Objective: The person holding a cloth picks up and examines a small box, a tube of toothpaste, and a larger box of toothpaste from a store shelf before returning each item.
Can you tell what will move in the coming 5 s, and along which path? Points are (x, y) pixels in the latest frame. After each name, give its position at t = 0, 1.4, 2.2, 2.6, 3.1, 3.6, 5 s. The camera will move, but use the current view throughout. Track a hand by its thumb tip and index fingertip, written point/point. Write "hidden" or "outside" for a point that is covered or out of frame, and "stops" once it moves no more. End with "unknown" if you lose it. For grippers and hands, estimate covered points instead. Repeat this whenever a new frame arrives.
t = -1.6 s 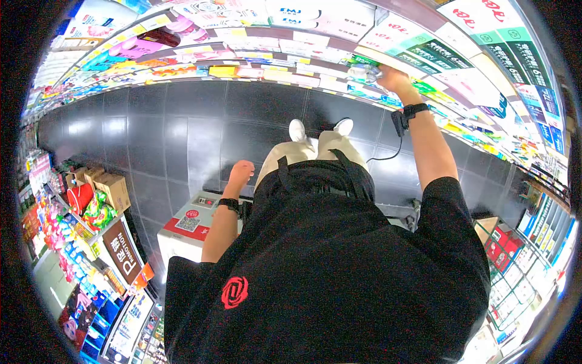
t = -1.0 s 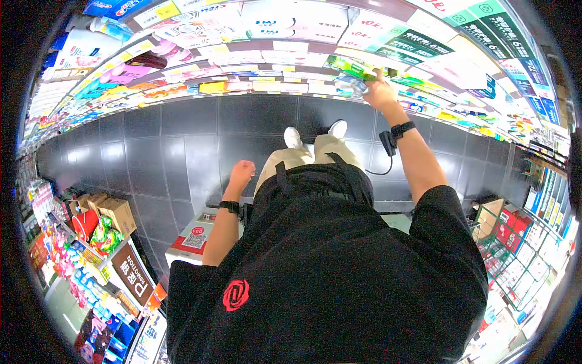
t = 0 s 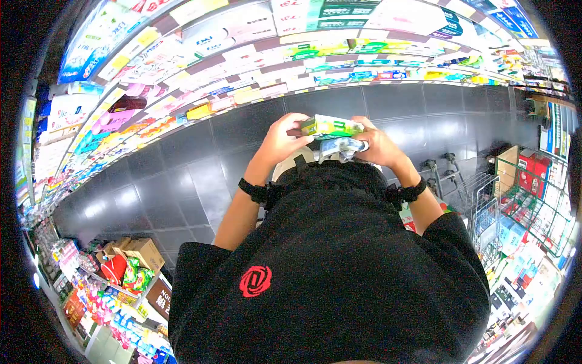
white and blue cloth: (342, 147) (418, 129) (430, 124) (442, 125) (448, 121) (452, 120) (470, 128)
green Darlie toothpaste box: (331, 126) (408, 142) (420, 136) (422, 128) (427, 125) (439, 140) (437, 128)
left hand: (309, 139)/(309, 119) (407, 150)/(404, 133) (418, 149)/(415, 129) (416, 139)/(406, 115) (412, 132)/(401, 112) (429, 149)/(427, 128) (408, 143)/(396, 118)
right hand: (358, 154)/(352, 144) (425, 144)/(422, 129) (433, 136)/(431, 121) (442, 127)/(437, 116) (449, 126)/(446, 113) (456, 142)/(458, 123) (467, 131)/(463, 111)

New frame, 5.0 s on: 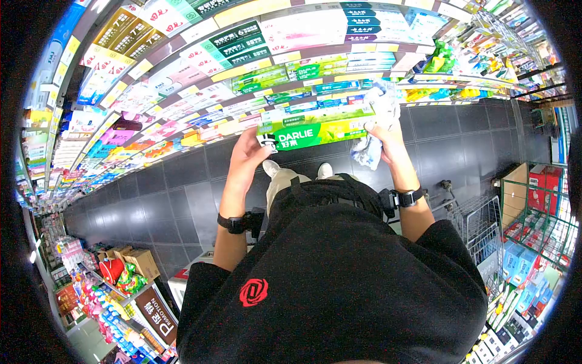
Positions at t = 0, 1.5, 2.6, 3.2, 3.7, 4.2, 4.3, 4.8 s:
white and blue cloth: (378, 123) (321, 130) (288, 129) (342, 103) (361, 119) (337, 135) (334, 137) (330, 117)
green Darlie toothpaste box: (315, 128) (289, 137) (297, 165) (311, 148) (322, 149) (304, 129) (302, 130) (300, 145)
left hand: (268, 146)/(263, 126) (285, 140)/(285, 128) (286, 143)/(283, 128) (304, 155)/(305, 140) (315, 156)/(319, 138) (292, 128)/(303, 117) (293, 127)/(303, 118) (301, 137)/(307, 130)
right hand: (368, 126)/(367, 106) (312, 152)/(308, 128) (304, 154)/(298, 132) (343, 89)/(346, 74) (348, 93)/(340, 93) (332, 113)/(323, 110) (324, 117)/(318, 108) (320, 107)/(320, 96)

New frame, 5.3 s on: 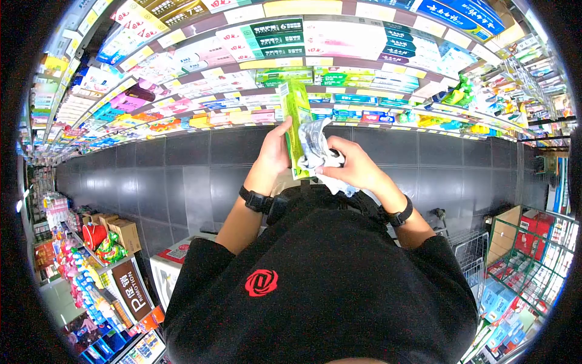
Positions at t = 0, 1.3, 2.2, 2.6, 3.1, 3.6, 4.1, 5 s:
white and blue cloth: (320, 153) (348, 181) (364, 131) (345, 155) (336, 139) (338, 158) (318, 157) (282, 146)
green Darlie toothpaste box: (296, 127) (310, 126) (336, 145) (305, 121) (295, 120) (295, 130) (275, 126) (243, 108)
left hand: (291, 118)/(307, 116) (298, 117)/(314, 112) (329, 150)/(334, 137) (300, 124)/(308, 117) (308, 128)/(309, 124) (297, 132)/(301, 130) (277, 131)/(282, 131) (245, 109)/(252, 109)
right hand: (322, 167)/(324, 150) (336, 162)/(321, 148) (349, 123)/(357, 109) (332, 160)/(330, 138) (331, 166)/(334, 138) (327, 166)/(328, 148) (307, 158)/(302, 148) (277, 127)/(278, 133)

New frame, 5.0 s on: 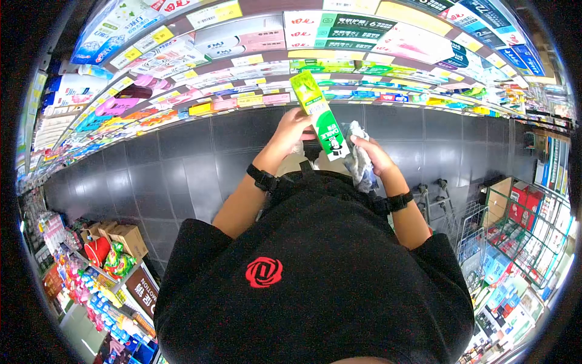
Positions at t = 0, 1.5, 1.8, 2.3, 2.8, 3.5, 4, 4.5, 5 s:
white and blue cloth: (358, 157) (376, 167) (377, 170) (376, 172) (381, 174) (388, 149) (366, 129) (382, 135) (436, 134)
green Darlie toothpaste box: (319, 116) (336, 65) (336, 65) (336, 66) (332, 67) (326, 64) stops
left hand: (316, 114)/(317, 112) (322, 74)/(332, 59) (321, 68)/(328, 58) (319, 66)/(328, 56) (325, 57)/(320, 54) (358, 124)/(354, 115) (351, 124)/(353, 111) (376, 128)/(379, 113) (414, 113)/(411, 103)
right hand: (354, 137)/(347, 139) (374, 153)/(371, 152) (376, 156)/(376, 156) (375, 160)/(372, 159) (378, 160)/(376, 160) (393, 140)/(392, 133) (383, 126)/(386, 115) (401, 135)/(386, 113) (440, 136)/(429, 126)

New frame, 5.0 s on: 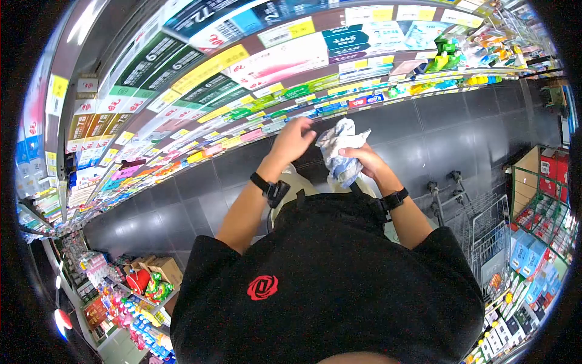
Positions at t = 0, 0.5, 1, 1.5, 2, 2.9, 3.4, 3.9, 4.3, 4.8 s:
white and blue cloth: (342, 150) (377, 160) (376, 160) (378, 148) (396, 140) (385, 155) (411, 134) (409, 130) (346, 175) (406, 113)
green Darlie toothpaste box with flower print: (310, 86) (311, 87) (312, 87) (310, 113) (336, 142) (353, 105) (362, 126) (352, 140) (353, 103) (355, 141)
left hand: (313, 135)/(309, 123) (291, 99)/(287, 90) (292, 98)/(289, 96) (295, 130)/(292, 115) (315, 167)/(311, 146) (346, 151)/(345, 133) (345, 166)/(342, 145) (335, 174)/(332, 154) (333, 154)/(335, 142) (340, 172)/(341, 160)
right hand: (342, 153)/(335, 142) (376, 159)/(374, 151) (376, 158)/(373, 150) (376, 148)/(373, 139) (392, 142)/(391, 126) (379, 153)/(377, 129) (409, 129)/(411, 109) (411, 140)/(412, 120) (361, 190)/(347, 182) (402, 125)/(406, 105)

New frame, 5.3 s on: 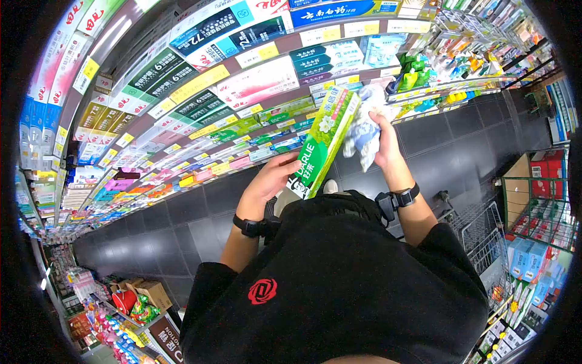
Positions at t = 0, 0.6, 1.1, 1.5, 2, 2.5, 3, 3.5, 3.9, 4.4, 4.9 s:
white and blue cloth: (367, 126) (351, 152) (340, 151) (335, 128) (304, 169) (294, 171) (332, 147) (330, 158) (337, 161) (365, 143) (366, 153)
green Darlie toothpaste box with flower print: (324, 142) (329, 142) (313, 147) (315, 158) (289, 126) (281, 125) (310, 151) (298, 149) (309, 155) (323, 173) (319, 165)
left hand: (300, 162)/(309, 155) (307, 162)/(317, 158) (313, 154)/(309, 133) (314, 157)/(316, 142) (283, 137)/(295, 130) (279, 141)/(297, 133) (300, 151)/(310, 140) (299, 157)/(304, 144) (306, 167)/(307, 145) (316, 191)/(322, 169) (315, 179)/(317, 158)
right hand: (371, 114)/(361, 109) (340, 140)/(333, 127) (324, 145)/(325, 129) (326, 129)/(335, 105) (317, 188)/(298, 170) (311, 195)/(290, 194) (323, 149)/(325, 127) (321, 160)/(324, 138) (328, 155)/(331, 139) (354, 142)/(356, 127) (360, 144)/(356, 131)

